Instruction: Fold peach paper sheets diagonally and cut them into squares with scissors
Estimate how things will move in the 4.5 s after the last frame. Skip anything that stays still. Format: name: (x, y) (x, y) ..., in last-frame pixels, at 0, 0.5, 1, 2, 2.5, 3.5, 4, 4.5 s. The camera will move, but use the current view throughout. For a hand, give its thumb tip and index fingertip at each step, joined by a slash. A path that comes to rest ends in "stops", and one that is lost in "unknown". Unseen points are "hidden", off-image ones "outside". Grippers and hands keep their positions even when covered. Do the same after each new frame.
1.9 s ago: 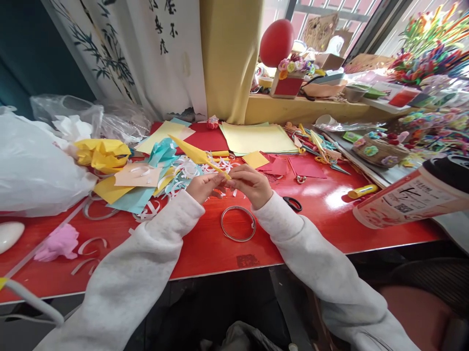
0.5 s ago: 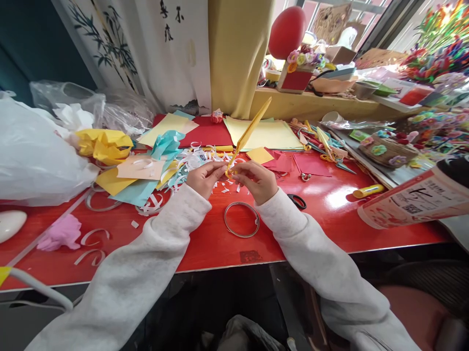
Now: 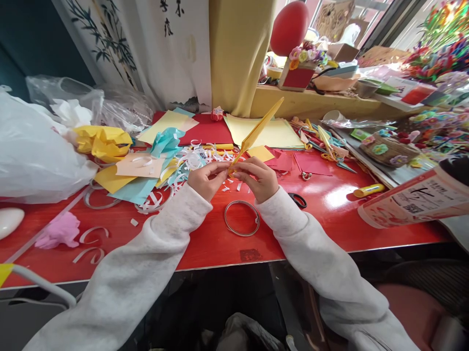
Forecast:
folded yellow paper cone with stem: (256, 132) (256, 133) (250, 132) (239, 128) (235, 122) (229, 127) (237, 158) outside
left hand: (231, 171)/(232, 165) (232, 173)/(232, 167) (230, 173)/(227, 170) (229, 173)/(225, 173) (232, 169)/(227, 170) (232, 170)/(223, 161) (233, 164)/(229, 176) (183, 136)/(198, 153)
right hand: (234, 174)/(230, 169) (234, 175)/(227, 170) (229, 178)/(222, 173) (229, 178)/(226, 173) (232, 174)/(228, 173) (227, 178)/(226, 169) (225, 186)/(222, 185) (348, 55)/(350, 12)

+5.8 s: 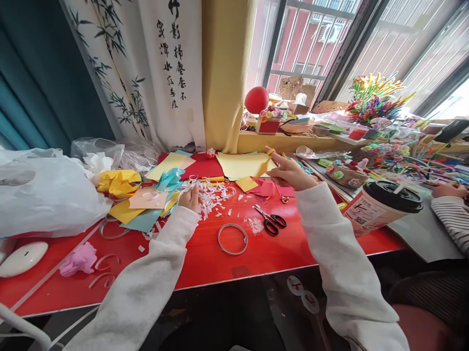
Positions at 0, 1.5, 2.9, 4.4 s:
folded yellow paper cone with stem: (270, 153) (217, 196) (298, 167) (298, 167)
red paper square: (287, 189) (287, 189) (273, 164) (284, 185)
left hand: (200, 184)/(205, 192) (227, 200)/(224, 201) (227, 199)/(225, 200) (236, 171)/(235, 168)
right hand: (269, 169)/(269, 148) (251, 203)/(248, 206) (280, 162)/(268, 160) unknown

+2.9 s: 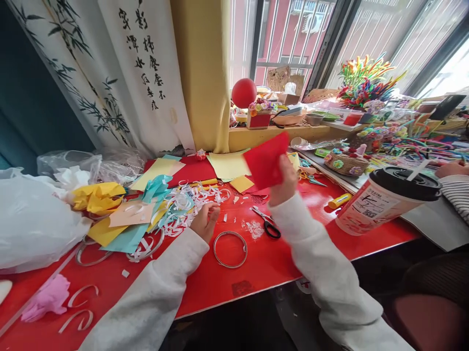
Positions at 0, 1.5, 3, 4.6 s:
red paper square: (266, 162) (283, 179) stops
stack of colored paper sheets: (230, 164) (249, 156) hidden (252, 150)
left hand: (219, 207)/(218, 207) (229, 173)/(227, 169) unknown

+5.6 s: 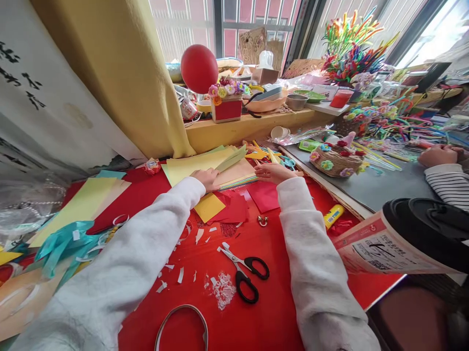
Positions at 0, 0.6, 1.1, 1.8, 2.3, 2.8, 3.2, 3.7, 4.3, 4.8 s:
left hand: (221, 187)/(218, 174) (215, 176)/(217, 172) (219, 188)/(217, 172) (216, 180)/(217, 172) (218, 188)/(218, 174) (216, 182)/(217, 173) (218, 188)/(218, 173) (214, 183)/(218, 173) (210, 181)/(224, 171) (218, 188)/(220, 174)
right hand: (257, 167)/(256, 168) (250, 168)/(248, 170) (246, 165)/(243, 166) (242, 169)/(242, 167) (243, 165)/(241, 166) unknown

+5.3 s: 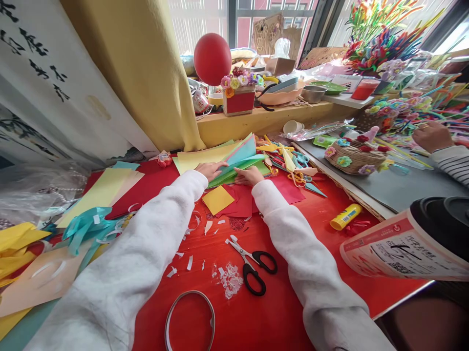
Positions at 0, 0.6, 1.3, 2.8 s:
stack of colored paper sheets: (223, 163) (223, 163) (222, 161) (250, 155)
peach paper sheet: hidden (242, 167) (235, 166) (248, 151)
left hand: (221, 172)/(227, 165) (226, 170)/(226, 157) (211, 172)/(224, 162) (207, 102)/(212, 99)
right hand: (237, 166)/(236, 169) (228, 172)/(227, 169) (231, 165)/(227, 167) (306, 106)/(298, 104)

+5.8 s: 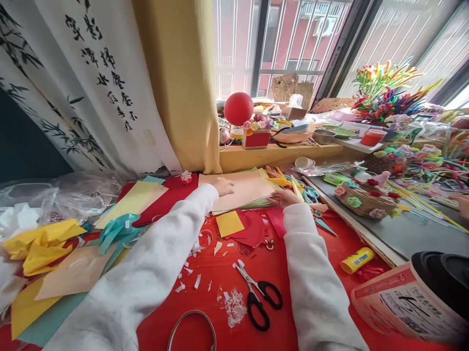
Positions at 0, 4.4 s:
stack of colored paper sheets: (240, 192) (183, 219)
peach paper sheet: (240, 188) (284, 105)
left hand: (230, 179)/(230, 176) (202, 151)/(228, 183)

